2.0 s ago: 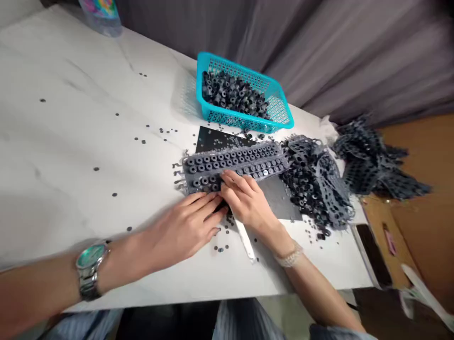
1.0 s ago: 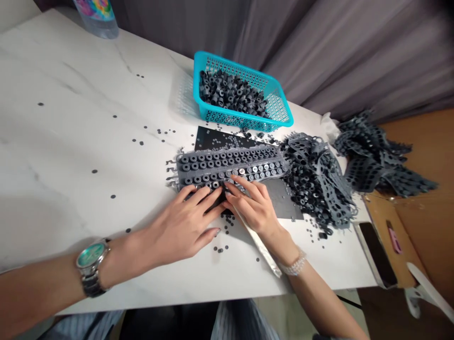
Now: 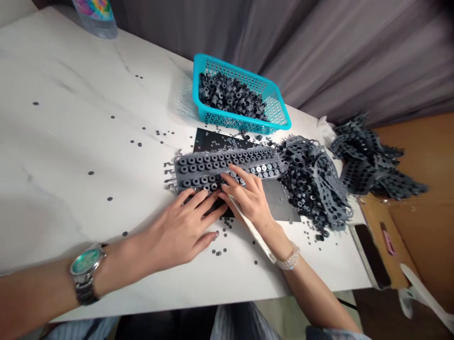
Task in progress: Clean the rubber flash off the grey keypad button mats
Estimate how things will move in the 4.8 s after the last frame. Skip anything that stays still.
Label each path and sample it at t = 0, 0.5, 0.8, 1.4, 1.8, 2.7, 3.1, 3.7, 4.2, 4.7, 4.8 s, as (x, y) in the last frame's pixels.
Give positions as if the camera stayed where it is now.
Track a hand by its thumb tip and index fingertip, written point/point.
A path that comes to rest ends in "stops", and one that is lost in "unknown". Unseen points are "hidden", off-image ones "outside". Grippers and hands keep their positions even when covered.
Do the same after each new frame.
white stylus pen: (253, 230) (238, 233) (267, 202) (257, 237) (255, 217) (244, 239) (254, 213) (255, 244) (245, 245) (239, 239) (244, 227)
left hand: (217, 229)/(225, 206) (217, 227)/(225, 206) (216, 228)/(227, 206) (215, 228)/(226, 204) (215, 228)/(226, 205) (214, 229)/(224, 205) (214, 228)/(226, 206) (213, 216)/(218, 194) (212, 216)/(214, 192) stops
right hand: (223, 192)/(222, 193) (225, 193)/(217, 193) (255, 172)/(249, 170) (230, 200)/(229, 200) (253, 183)/(244, 182) (231, 201)/(227, 198) (255, 182)/(247, 182) (226, 202)/(225, 201) (223, 205)/(219, 202) (224, 199)/(216, 198) (237, 185)/(228, 183)

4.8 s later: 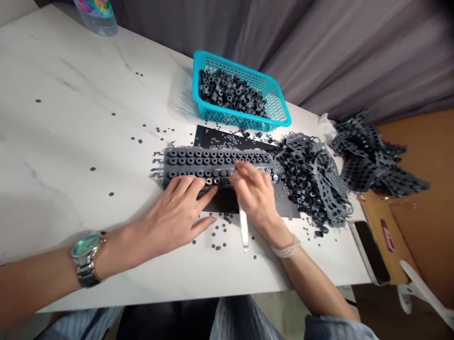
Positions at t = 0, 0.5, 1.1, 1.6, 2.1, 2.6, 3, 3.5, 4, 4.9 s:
white stylus pen: (243, 222) (253, 225) (241, 228) (256, 192) (256, 221) (248, 228) (247, 200) (255, 241) (239, 241) (265, 216)
right hand: (236, 181)/(227, 179) (224, 188)/(222, 189) (221, 191)/(217, 190) (249, 162)/(243, 161) (229, 184)/(226, 185) (226, 190)/(223, 190) (246, 171)/(239, 172) (226, 201)/(226, 202) (229, 198)/(222, 196) (240, 182)/(238, 182)

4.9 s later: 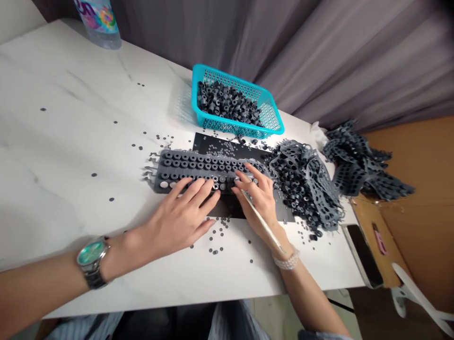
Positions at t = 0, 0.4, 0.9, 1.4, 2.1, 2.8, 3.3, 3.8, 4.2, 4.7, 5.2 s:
white stylus pen: (261, 220) (250, 231) (250, 228) (235, 228) (248, 230) (255, 203) (259, 245) (252, 244) (245, 244) (278, 207) (254, 230)
right hand: (236, 188)/(235, 187) (224, 195)/(223, 195) (225, 193)/(224, 193) (230, 188)/(223, 189) (223, 196)/(222, 197) (250, 175)/(244, 174) (231, 202)/(229, 202) (225, 204)/(224, 204) (225, 204)/(224, 203) (265, 179)/(263, 175) (232, 195)/(229, 195)

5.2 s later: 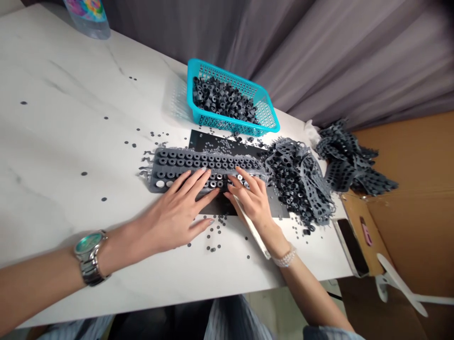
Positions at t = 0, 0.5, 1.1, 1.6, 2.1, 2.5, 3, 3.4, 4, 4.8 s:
grey rubber button mat: (209, 170) (209, 171) (209, 170) (209, 170) (210, 171) (210, 173) (213, 168) (210, 156) (209, 157) (211, 176)
white stylus pen: (251, 227) (239, 229) (258, 228) (243, 226) (279, 202) (303, 209) (318, 228) (270, 196) (296, 197) (278, 220)
right hand: (229, 193)/(226, 193) (228, 191)/(222, 191) (234, 191)/(231, 191) (230, 190)/(224, 192) (251, 180)/(250, 189) (269, 181)/(266, 189) (291, 198)/(281, 201) (245, 176)/(240, 180) (266, 179)/(258, 186) (249, 197)/(246, 187)

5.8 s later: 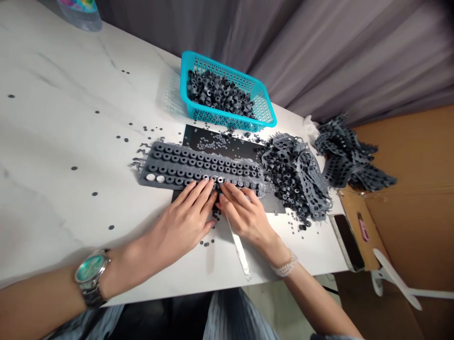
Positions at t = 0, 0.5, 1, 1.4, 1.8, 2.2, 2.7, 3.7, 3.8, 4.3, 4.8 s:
white stylus pen: (238, 246) (272, 218) (254, 244) (246, 245) (260, 220) (252, 244) (240, 242) (239, 237) (265, 221) (254, 233) (242, 232)
left hand: (213, 217)/(216, 194) (213, 217)/(218, 193) (222, 219)/(226, 193) (221, 220)/(222, 193) stops
right hand: (225, 207)/(216, 202) (255, 183)/(250, 176) (231, 205)/(227, 202) (231, 206)/(225, 201) (256, 186)/(250, 183) (228, 205)/(227, 203) (235, 202)/(226, 195) (240, 194)/(233, 189) (259, 186)/(252, 183) (230, 195)/(227, 195) (230, 193)/(224, 190)

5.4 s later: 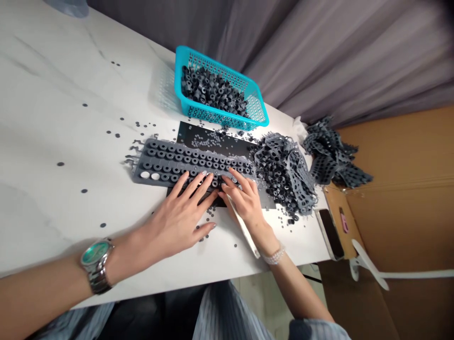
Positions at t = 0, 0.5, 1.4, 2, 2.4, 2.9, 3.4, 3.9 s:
white stylus pen: (243, 228) (231, 228) (248, 226) (271, 214) (251, 240) (239, 236) (266, 226) (262, 234)
left hand: (215, 218)/(215, 193) (215, 220)/(217, 190) (216, 221)/(217, 191) (215, 220)/(219, 191) (215, 219)/(218, 191) (215, 220)/(218, 190) (215, 219)/(218, 190) (222, 214)/(228, 191)
right hand: (222, 193)/(220, 192) (223, 192)/(216, 189) (231, 192)/(228, 190) (258, 182)/(254, 178) (231, 202)/(227, 200) (232, 197)/(226, 193) (253, 191)/(249, 187) (243, 196)/(241, 193)

